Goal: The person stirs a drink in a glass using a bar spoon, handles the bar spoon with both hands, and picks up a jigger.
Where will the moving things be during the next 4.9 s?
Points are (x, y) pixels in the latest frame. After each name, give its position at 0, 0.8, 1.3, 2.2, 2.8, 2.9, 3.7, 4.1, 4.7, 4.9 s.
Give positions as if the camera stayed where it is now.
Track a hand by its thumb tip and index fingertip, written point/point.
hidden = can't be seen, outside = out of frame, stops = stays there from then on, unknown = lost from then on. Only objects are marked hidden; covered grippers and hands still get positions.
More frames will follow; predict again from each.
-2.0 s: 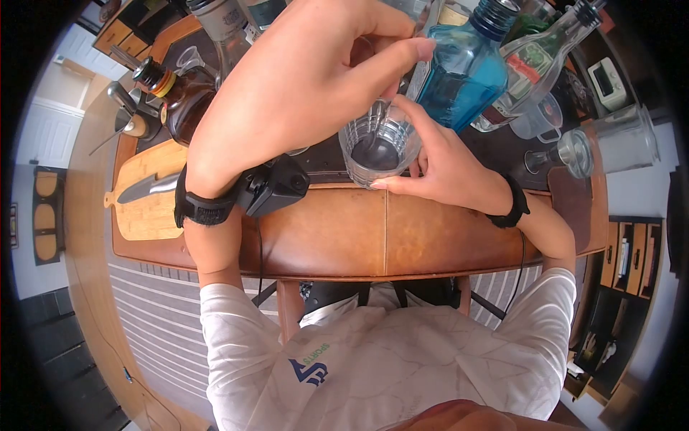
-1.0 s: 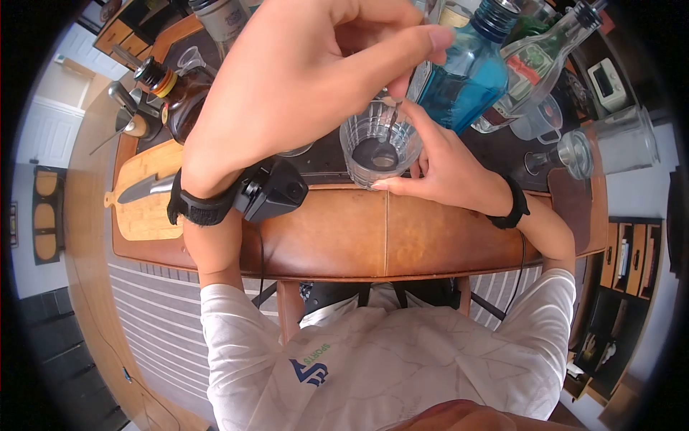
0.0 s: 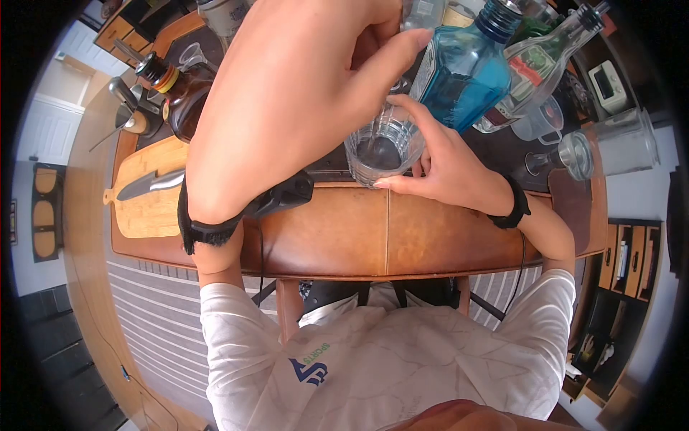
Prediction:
metal bar spoon with fork end: (394, 92) (401, 55) (438, 45) (410, 60) (430, 39) (445, 43) (416, 50) (444, 46) (433, 39) (413, 48)
left hand: (429, 33)/(373, 60) (428, 26)/(371, 58) (459, 59)/(399, 80) (439, 27)/(382, 53) (457, 44)/(394, 68) (477, 56)/(412, 75) (450, 34)/(396, 61) (463, 58)/(405, 80) (462, 42)/(407, 67) (444, 18)/(390, 47)

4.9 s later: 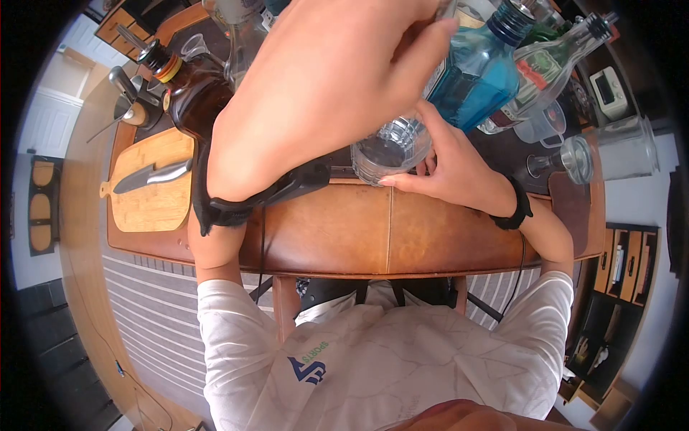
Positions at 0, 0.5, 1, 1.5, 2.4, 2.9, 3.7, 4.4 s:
metal bar spoon with fork end: (433, 45) (427, 46) (445, 38) (469, 41) (424, 54) (442, 45) (405, 67) (417, 61)
left hand: (465, 18)/(409, 43) (449, 16)/(395, 42) (471, 34)/(419, 58) (505, 55)/(447, 75) (469, 22)/(420, 46) (462, 36)/(411, 56) (444, 3)/(394, 32) (450, 13)/(394, 41)

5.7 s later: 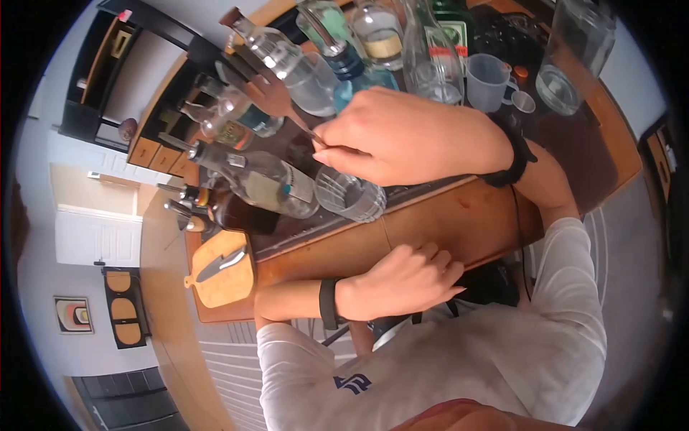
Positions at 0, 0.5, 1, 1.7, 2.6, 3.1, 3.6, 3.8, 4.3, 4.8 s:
metal bar spoon with fork end: (314, 138) (345, 132) (351, 132) (340, 115) (339, 128) (338, 139) (335, 128) (340, 130) stops
left hand: (455, 290)/(439, 273) (437, 282)/(427, 267) (440, 252)/(417, 260) (438, 237)/(418, 252) (435, 229)/(415, 250) (436, 232)/(415, 251) (440, 228)/(420, 249) (439, 228)/(421, 251) (411, 237)/(397, 257) (404, 246)/(388, 260)
right hand: (327, 160)/(353, 153) (337, 147)/(343, 150) (341, 146)/(354, 149) (325, 125)/(342, 136) (328, 128)/(341, 143) (326, 124)/(342, 140) (321, 133)/(338, 141) (327, 133)/(342, 143) (324, 129)/(339, 142) (325, 127)/(341, 142)

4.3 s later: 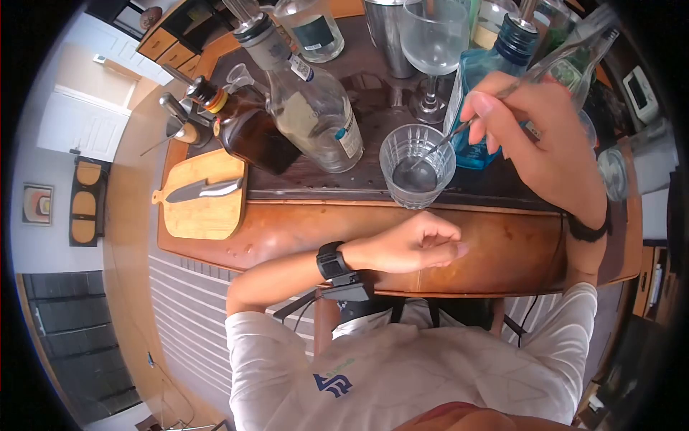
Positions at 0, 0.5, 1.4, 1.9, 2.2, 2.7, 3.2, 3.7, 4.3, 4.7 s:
metal bar spoon with fork end: (487, 106) (484, 111) (490, 112) (483, 118) (488, 131) (480, 124) (485, 126) (498, 126) (492, 115) (502, 121)
left hand: (463, 252)/(438, 266) (455, 259)/(429, 266) (452, 249)/(430, 260) (451, 249)/(437, 263) (453, 249)/(431, 262) (454, 251)/(427, 260) (454, 251)/(427, 259) (454, 252)/(425, 259) (455, 250)/(432, 264) (455, 250)/(432, 264)
right hand: (478, 99)/(472, 121) (479, 97)/(472, 121) (479, 106)/(473, 132) (483, 109)/(479, 132) (493, 116)/(498, 143) (486, 110)/(477, 132) (493, 110)/(485, 138) (502, 111)/(500, 141) (490, 101)/(485, 128) (502, 102)/(495, 130)

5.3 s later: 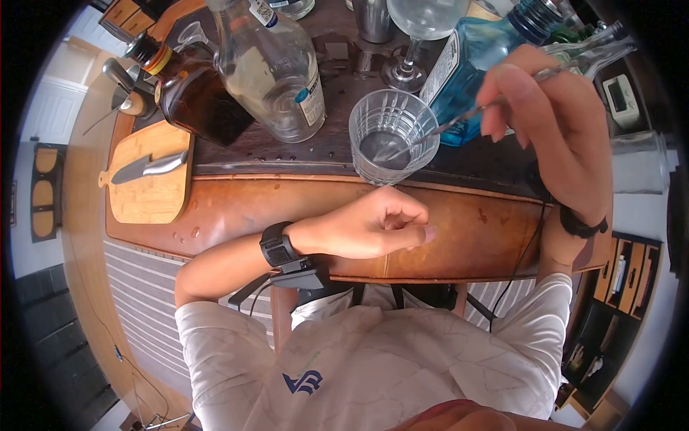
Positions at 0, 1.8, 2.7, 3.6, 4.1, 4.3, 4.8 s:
right hand: (510, 79)/(491, 109) (526, 69)/(501, 95) (522, 75)/(499, 100) (516, 76)/(499, 105) (516, 62)/(497, 99) (502, 56)/(484, 93) (505, 60)/(491, 90)

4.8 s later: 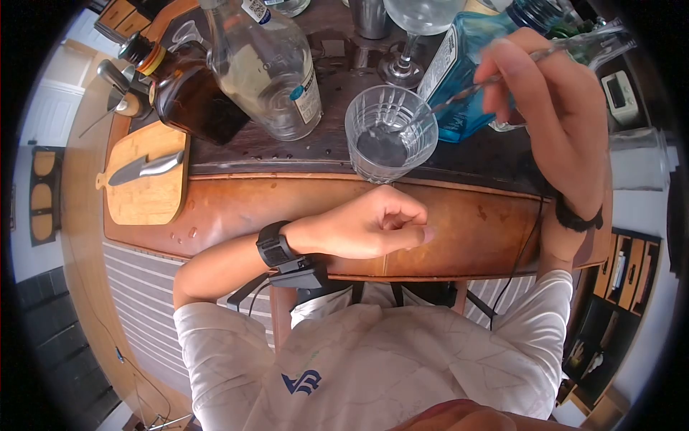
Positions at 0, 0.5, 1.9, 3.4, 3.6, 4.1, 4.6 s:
right hand: (505, 54)/(490, 85) (501, 61)/(479, 88) (509, 67)/(486, 101) (511, 62)/(492, 95) (491, 53)/(469, 83) (494, 54)/(475, 90) (495, 57)/(475, 89)

